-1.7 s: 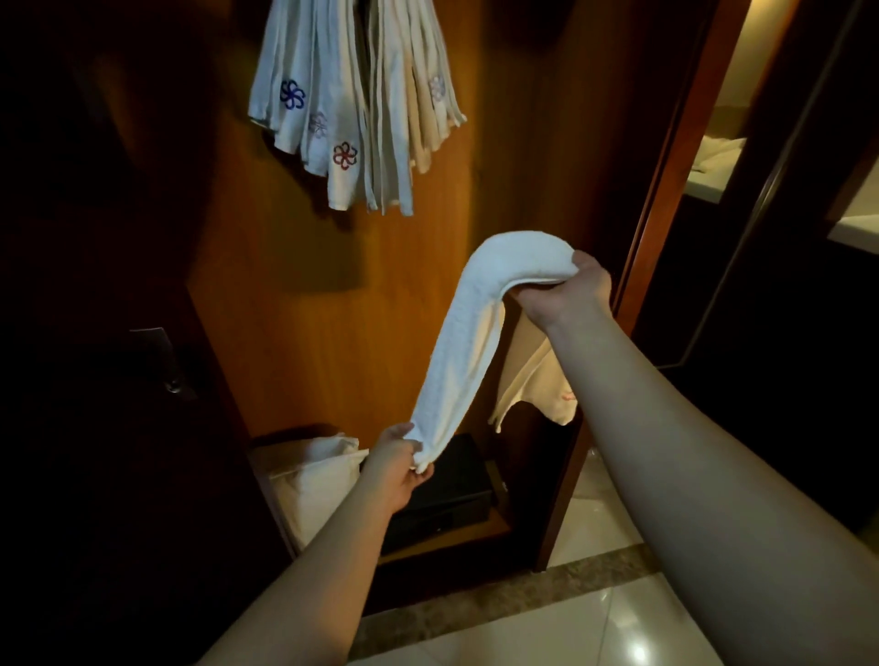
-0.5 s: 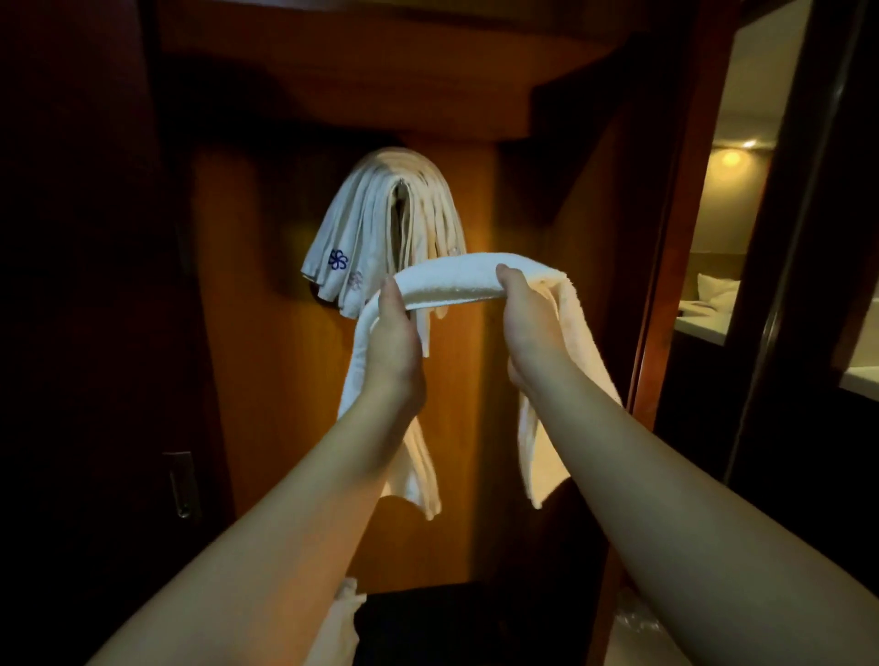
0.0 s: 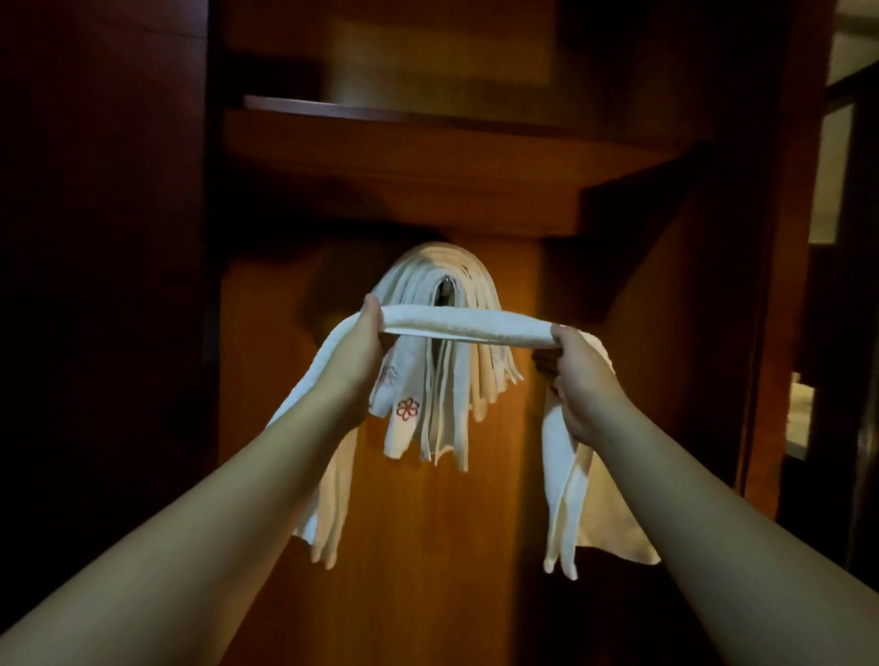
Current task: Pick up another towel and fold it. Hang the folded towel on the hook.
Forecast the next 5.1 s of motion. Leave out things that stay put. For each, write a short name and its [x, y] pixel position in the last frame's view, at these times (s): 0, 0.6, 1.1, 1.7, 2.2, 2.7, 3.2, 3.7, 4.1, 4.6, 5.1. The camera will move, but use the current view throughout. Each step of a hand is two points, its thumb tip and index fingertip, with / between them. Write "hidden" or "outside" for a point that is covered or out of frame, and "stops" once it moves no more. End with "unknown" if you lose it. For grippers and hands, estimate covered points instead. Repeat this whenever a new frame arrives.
white towel with pink flower: [464, 325] [440, 234] [432, 241] [428, 239] [436, 244] [442, 244] [432, 249] [432, 249] hidden hidden hidden
left hand: [379, 299]/[411, 323] [376, 211]/[414, 240] [382, 215]/[402, 235] [375, 213]/[402, 251] [380, 235]/[408, 259] [348, 297]/[361, 326] [378, 395]/[380, 397] [484, 622]/[485, 598] outside outside outside
right hand: [551, 327]/[536, 337] [497, 223]/[502, 234] [488, 245]/[476, 254] [481, 234]/[466, 252] [490, 253]/[475, 267] [501, 300]/[499, 324] [498, 387]/[509, 392] outside outside outside outside

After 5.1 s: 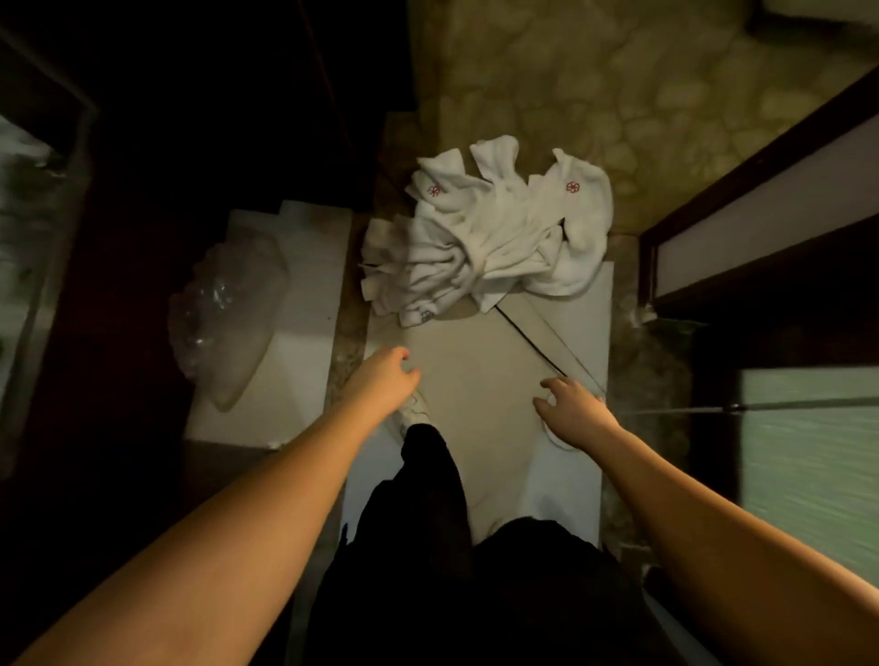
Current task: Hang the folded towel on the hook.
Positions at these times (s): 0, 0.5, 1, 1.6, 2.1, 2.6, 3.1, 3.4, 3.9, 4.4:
white towel with blue flower: [460, 250] [460, 250] [462, 251] [458, 256] [468, 227] [463, 115] outside outside hidden hidden
left hand: [415, 365]/[404, 349] [422, 264]/[415, 270] [457, 230]/[457, 242] [449, 236]/[453, 238] [448, 198]/[463, 196] [436, 1]/[454, 51] outside unknown
right hand: [535, 397]/[542, 382] [500, 281]/[507, 285] [470, 234]/[481, 245] [474, 248]/[473, 250] [509, 174]/[481, 196] [473, 18]/[468, 50] outside unknown

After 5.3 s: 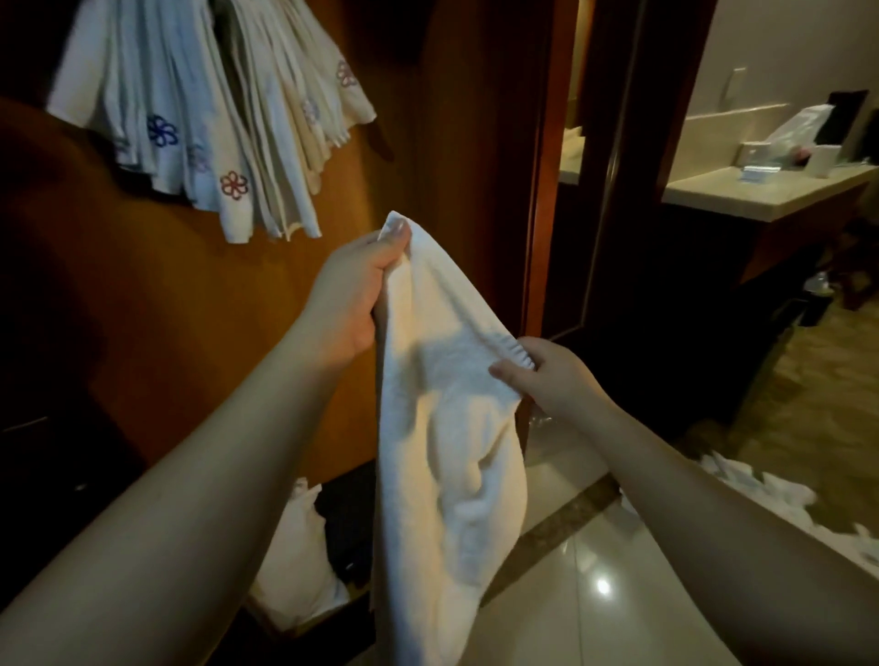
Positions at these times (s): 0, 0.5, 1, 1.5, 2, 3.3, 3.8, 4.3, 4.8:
white towel with blue flower: [446, 453] [402, 454] [383, 471] [384, 522] [429, 565] [411, 540] [410, 547] [376, 502] [403, 471]
left hand: [409, 226]/[418, 240] [353, 265]/[362, 278] [270, 299]/[280, 310] [305, 409]/[329, 413] [358, 427]/[388, 433] [372, 401]/[412, 394] [395, 421]/[415, 404] [313, 392]/[333, 396] [308, 390]/[332, 390]
right hand: [491, 361]/[497, 361] [485, 432]/[497, 437] [522, 411]/[526, 422] [460, 428]/[444, 412] [399, 454]/[396, 458] [392, 403]/[397, 407] [397, 415]/[405, 424] [467, 417]/[478, 407] [490, 366]/[496, 341]

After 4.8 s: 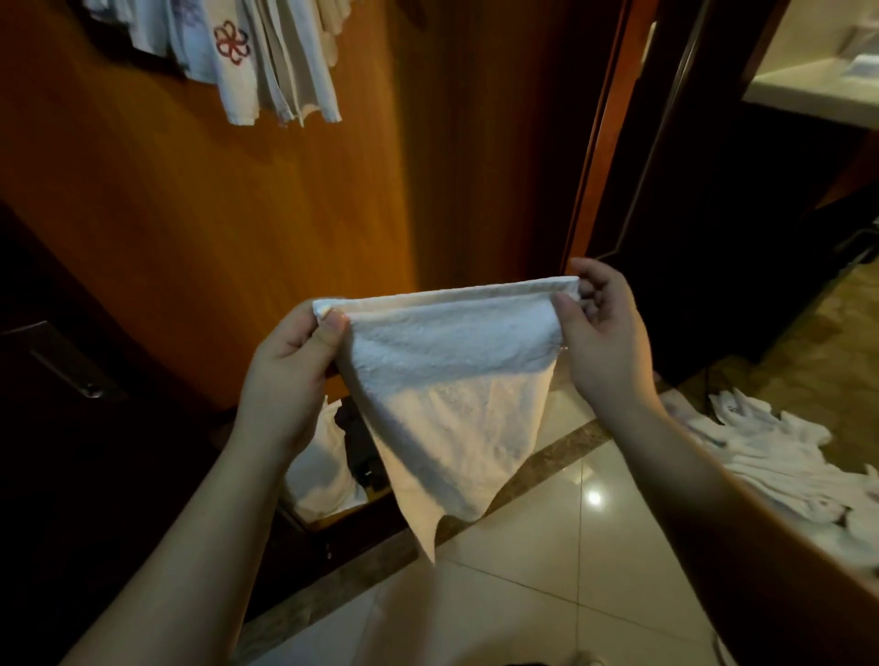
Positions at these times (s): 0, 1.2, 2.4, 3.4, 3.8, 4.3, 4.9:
white towel with blue flower: [446, 405] [438, 456] [474, 466] [477, 490] [487, 487] [498, 407] [454, 364]
left hand: [335, 306]/[364, 308] [350, 344]/[376, 343] [453, 399]/[470, 377] [433, 380]/[461, 361] [461, 370]/[466, 354] [501, 360]/[508, 347] [450, 201]/[434, 216]
right hand: [553, 288]/[569, 256] [535, 366]/[514, 367] [486, 410]/[460, 398] [474, 398]/[463, 359] [541, 339]/[493, 371] [554, 215]/[520, 272] [479, 395]/[464, 373]

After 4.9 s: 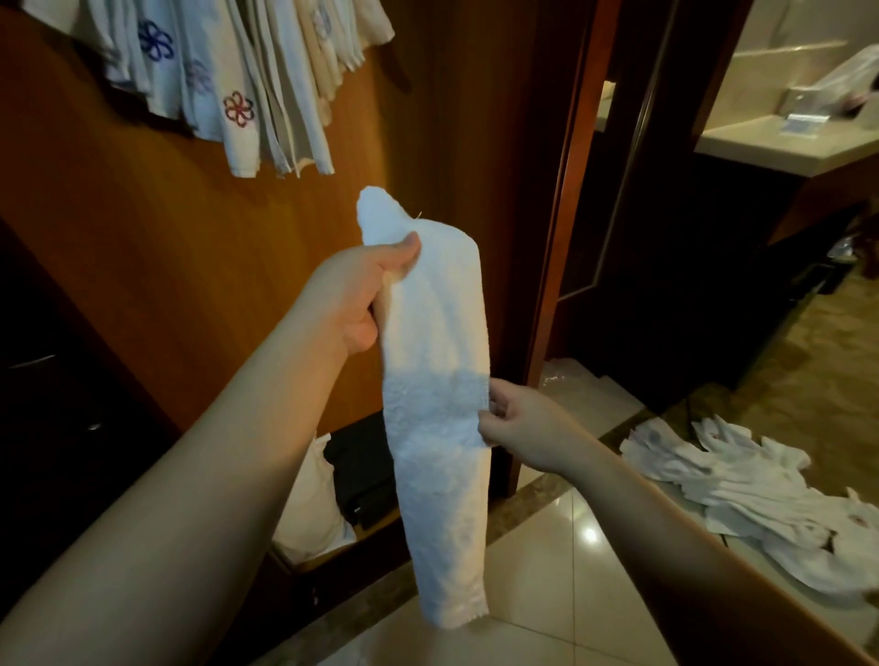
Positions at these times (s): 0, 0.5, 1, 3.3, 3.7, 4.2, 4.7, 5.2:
white towel with blue flower: [435, 384] [452, 334] [489, 379] [432, 14] outside outside outside outside
left hand: [429, 243]/[416, 256] [433, 169]/[417, 184] [398, 227]/[425, 257] [343, 36]/[358, 28] outside outside outside outside
right hand: [459, 413]/[445, 393] [465, 420]/[450, 397] [521, 321]/[474, 311] outside/[489, 1] outside outside outside outside

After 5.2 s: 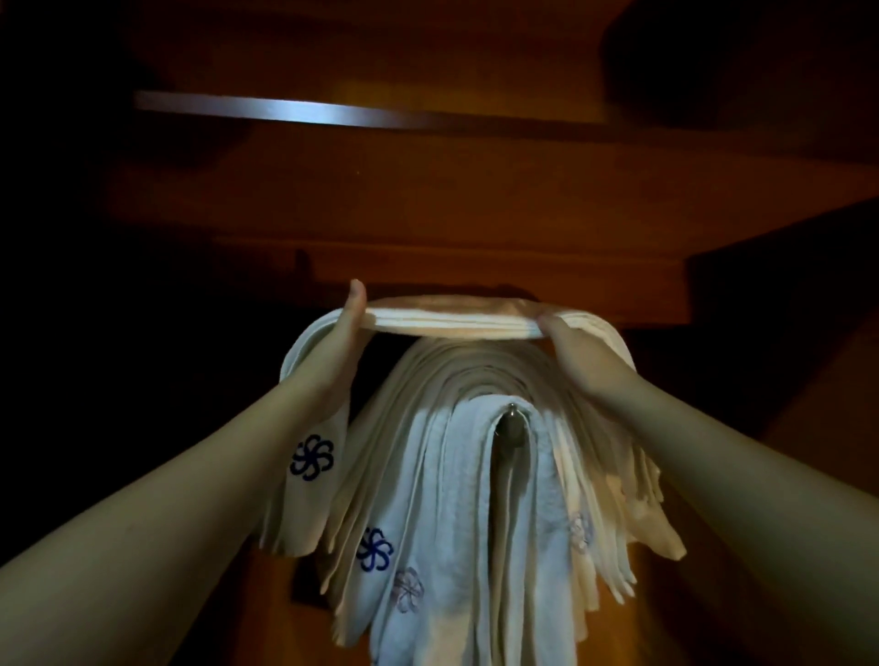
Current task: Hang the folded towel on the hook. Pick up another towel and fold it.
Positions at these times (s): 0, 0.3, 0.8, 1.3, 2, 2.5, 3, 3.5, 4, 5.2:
white towel with blue flower: [453, 317] [479, 327] [472, 328] [461, 341] [488, 342] [491, 340] [481, 338] [487, 334] [502, 342] hidden
left hand: [362, 281]/[408, 312] [405, 299]/[431, 331] [378, 324]/[395, 345] [355, 340]/[363, 346] [402, 338]/[415, 342] [399, 335]/[408, 343] [367, 349]/[375, 369] [341, 388]/[375, 426] [366, 469]/[371, 487] unknown
right hand: [540, 312]/[525, 331] [561, 331]/[542, 342] [559, 309]/[532, 327] [555, 349]/[538, 353] [571, 336]/[563, 366] [567, 339]/[555, 358] [573, 361]/[561, 382] [632, 409]/[614, 435] [674, 472]/[661, 481] unknown

